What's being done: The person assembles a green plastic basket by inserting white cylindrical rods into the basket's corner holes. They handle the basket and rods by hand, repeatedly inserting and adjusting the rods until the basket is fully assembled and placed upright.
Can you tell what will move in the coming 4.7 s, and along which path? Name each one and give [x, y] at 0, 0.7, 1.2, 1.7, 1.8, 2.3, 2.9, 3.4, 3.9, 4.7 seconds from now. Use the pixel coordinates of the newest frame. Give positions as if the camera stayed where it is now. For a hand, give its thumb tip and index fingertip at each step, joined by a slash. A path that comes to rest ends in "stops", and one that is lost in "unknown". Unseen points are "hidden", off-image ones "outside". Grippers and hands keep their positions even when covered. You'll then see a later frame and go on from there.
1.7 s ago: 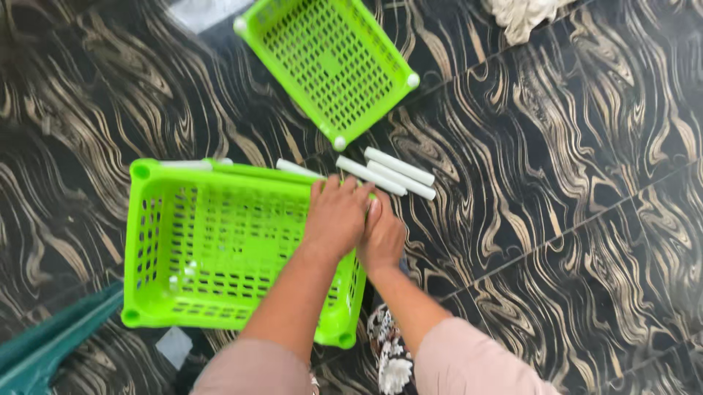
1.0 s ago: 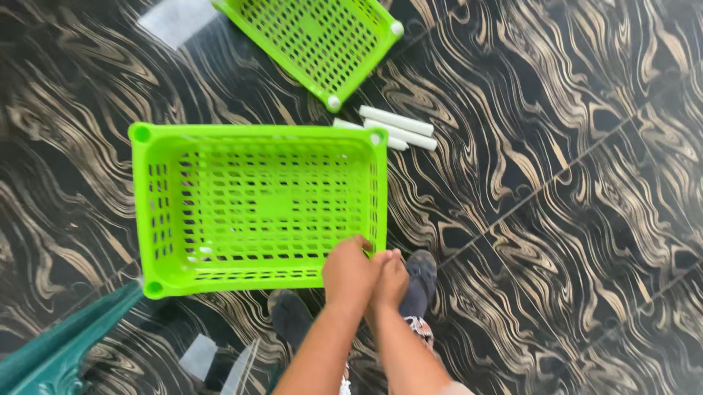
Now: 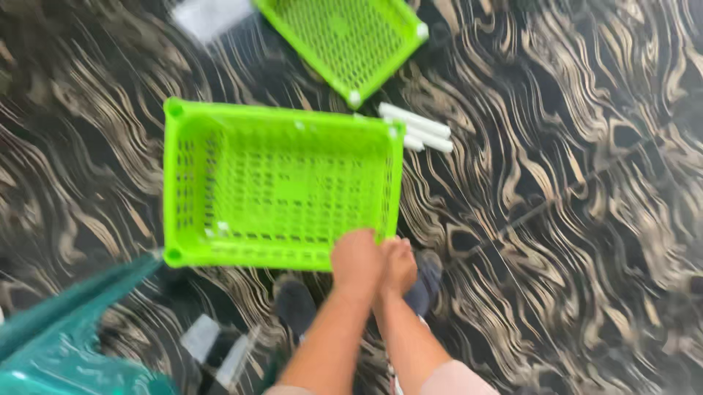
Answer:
green tiered basket rack: [283, 187] [311, 191] [321, 187] [320, 196] [303, 182] [303, 182] [303, 182] [303, 182] [303, 182] [288, 165]
white plastic rod: [415, 120] [415, 120] hidden hidden hidden [438, 152] [403, 175] [386, 195] [478, 276] [370, 285]
white plastic rod: [423, 137] [423, 137] hidden hidden hidden hidden [411, 283] [351, 306] [325, 306] [352, 299]
white plastic rod: [411, 143] hidden hidden hidden hidden hidden [391, 244] [322, 302] [306, 300] [335, 294]
left hand: [396, 247]/[370, 244] [299, 244]/[264, 204] [240, 161]/[196, 108] [276, 156]/[231, 131] [352, 172]/[314, 136] [425, 165]/[407, 138] [406, 176]/[408, 176] [336, 244]/[340, 239] [323, 270]/[317, 262] [355, 255]/[347, 248]
right hand: [399, 240]/[390, 251] [379, 221]/[392, 215] [387, 139]/[400, 128] [409, 177]/[416, 163] [407, 176]/[412, 163] [424, 190]/[431, 179] [406, 215]/[408, 199] [387, 234]/[392, 213] [425, 281]/[435, 263] [346, 275]/[347, 263]

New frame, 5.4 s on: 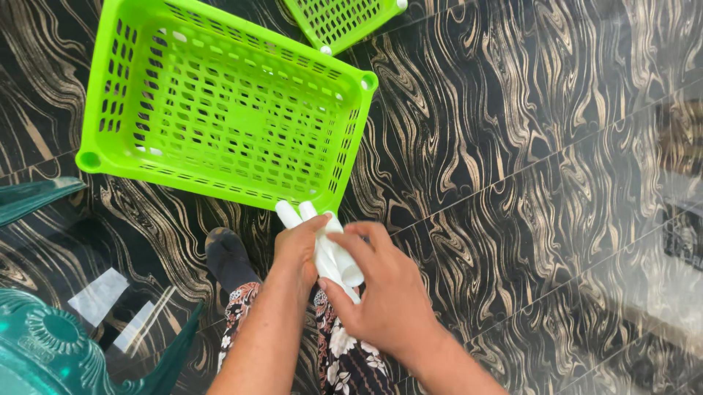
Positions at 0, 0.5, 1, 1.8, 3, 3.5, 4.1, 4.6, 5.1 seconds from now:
green tiered basket rack: [231, 110] [250, 110] [249, 108] [286, 153] [254, 174] [238, 158] [227, 163] [224, 156] [235, 151]
white plastic rod: [343, 255] [339, 236] [340, 240] [355, 284] stops
white plastic rod: [319, 236] [322, 233] [310, 263] [422, 282] [443, 158] [406, 138] [381, 137] [383, 136] [254, 126]
white plastic rod: [299, 228] [301, 222] [293, 233] [350, 217] [368, 142] [335, 159] [346, 135] [334, 144] [294, 167]
left hand: [326, 218]/[324, 219] [329, 217]/[318, 228] [319, 186]/[302, 195] [382, 162]/[361, 160] [379, 150]/[367, 140] [365, 144]/[363, 126] [351, 149]/[345, 136] [355, 138]/[348, 132] [292, 106]/[302, 120]
right hand: [331, 286]/[337, 240] [351, 269]/[348, 246] [347, 269]/[346, 240] [397, 246]/[387, 205] [443, 189]/[440, 157] [413, 174]/[408, 150] [391, 143]/[383, 150] [391, 126]/[378, 144] [318, 86]/[320, 57]

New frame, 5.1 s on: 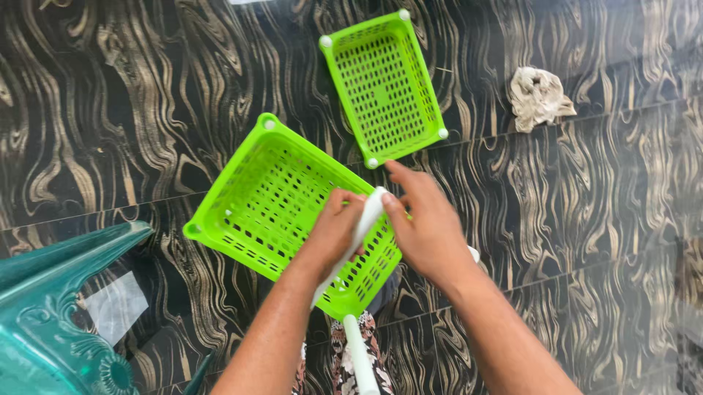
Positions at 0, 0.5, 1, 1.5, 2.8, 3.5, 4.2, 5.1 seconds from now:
green tiered basket rack: [299, 217] [299, 217] [300, 230] [298, 230] [303, 237] [307, 227] [299, 237] [309, 236]
white plastic rod: [472, 253] [472, 253] [472, 253] [472, 253] [472, 253] [472, 253] hidden [415, 248]
white plastic rod: [351, 244] [321, 178] [329, 150] [284, 148] hidden [212, 128] hidden [286, 153]
left hand: [360, 196]/[363, 205] [319, 199]/[324, 206] [290, 149]/[292, 120] [260, 151]/[258, 126] [266, 149]/[266, 142] [261, 140]/[268, 130] [266, 145]/[268, 142] [257, 179]/[222, 149]
right hand: [393, 196]/[395, 172] [352, 142]/[342, 143] [322, 150]/[338, 116] [310, 170]/[288, 133] [242, 139]/[260, 129] [250, 132]/[255, 130] [237, 136]/[248, 130] [402, 272]/[407, 250]

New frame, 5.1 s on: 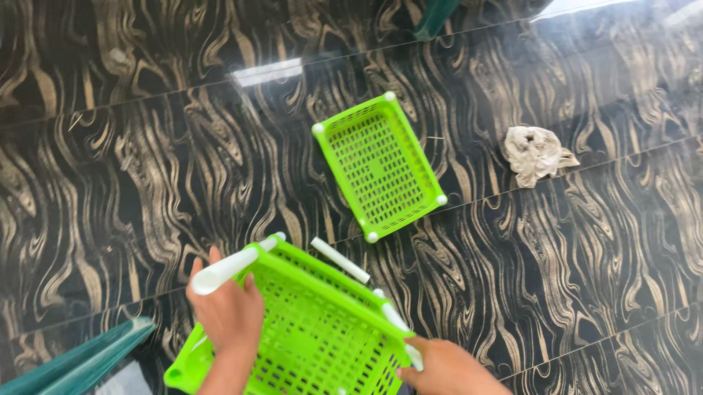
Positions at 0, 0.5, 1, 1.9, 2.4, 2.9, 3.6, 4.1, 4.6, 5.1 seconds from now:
green tiered basket rack: [302, 335] [255, 345] [273, 353] [339, 327] [383, 310] [382, 314] [383, 315] [383, 320] stops
white plastic rod: [411, 351] outside stops
white plastic rod: [341, 260] [341, 260] [344, 259] [341, 312] outside [195, 388] [197, 381] [201, 368] [205, 362] [205, 350]
left hand: [247, 279]/[213, 252] [369, 301]/[338, 281] [382, 279]/[372, 259] [193, 339]/[181, 323] [231, 328]/[230, 315] [231, 329]/[230, 318] [225, 332]/[230, 318] [230, 329]/[232, 316] [239, 328]/[238, 318] [236, 331]/[236, 325]
right hand: [403, 375]/[409, 346] [400, 322]/[401, 316] [370, 294]/[368, 284] [395, 332]/[387, 302] outside/[218, 382] outside/[203, 378] outside/[197, 378] outside/[206, 370] [185, 380]/[204, 364] [177, 365]/[218, 353]

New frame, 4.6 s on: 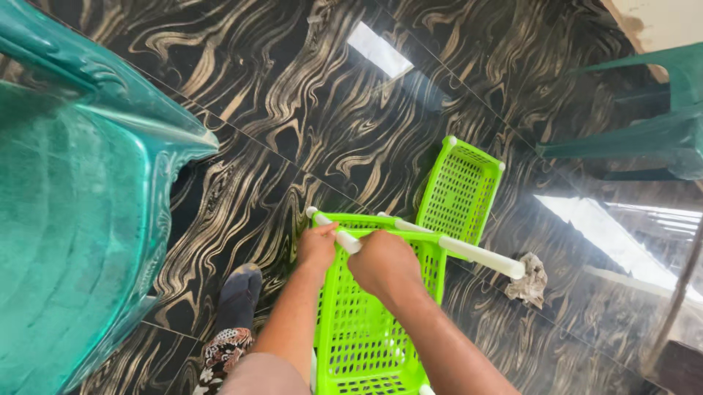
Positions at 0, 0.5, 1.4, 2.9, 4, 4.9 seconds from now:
green tiered basket rack: [376, 307] [376, 309] [326, 272] [336, 238] [336, 238] [361, 274]
green basket with white corner caps: [459, 193] [459, 193] [459, 199] [481, 320] [434, 279] [451, 284]
white plastic rod: [348, 242] [344, 232] [354, 207] [354, 207] [354, 207] [357, 216]
left hand: [335, 229]/[336, 221] [332, 229]/[329, 223] [369, 292]/[363, 269] [414, 319]/[414, 300] [365, 263]/[360, 251] [351, 229]/[361, 202]
right hand: [354, 248]/[360, 247] [352, 232]/[368, 248] [423, 245]/[431, 223] [536, 380]/[575, 364] [505, 304]/[517, 299] [361, 223]/[375, 204]

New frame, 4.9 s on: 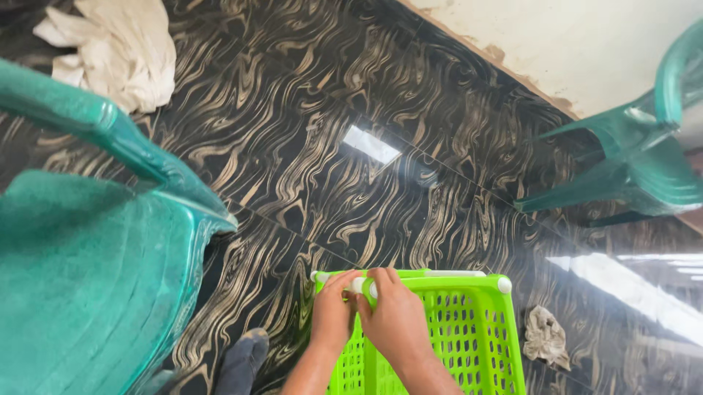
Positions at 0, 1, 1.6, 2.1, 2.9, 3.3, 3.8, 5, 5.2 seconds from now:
green tiered basket rack: [368, 340] [354, 330] [380, 318] [409, 302] [410, 348] [433, 344] [427, 345] [432, 309] [433, 345]
green basket with white corner caps: [445, 346] [419, 327] [455, 371] [510, 373] outside [572, 347] [560, 343] [565, 359] outside
white plastic rod: [456, 273] [456, 273] [456, 273] [456, 273] hidden hidden hidden [438, 381] outside
white plastic rod: [357, 285] [355, 291] [412, 336] [466, 379] [466, 379] [466, 379] [466, 379] hidden hidden
left hand: [352, 298]/[360, 272] [346, 300]/[351, 282] [365, 294]/[371, 275] [363, 287]/[371, 265] [475, 347]/[454, 332] [469, 302]/[479, 278] [469, 290]/[462, 289] outside/[441, 369] outside
right hand: [360, 295]/[371, 277] [345, 303]/[360, 267] [364, 285]/[381, 277] [406, 299]/[447, 268] [488, 290]/[499, 290] [489, 290]/[513, 282] [481, 282]/[491, 284] outside/[458, 389] outside

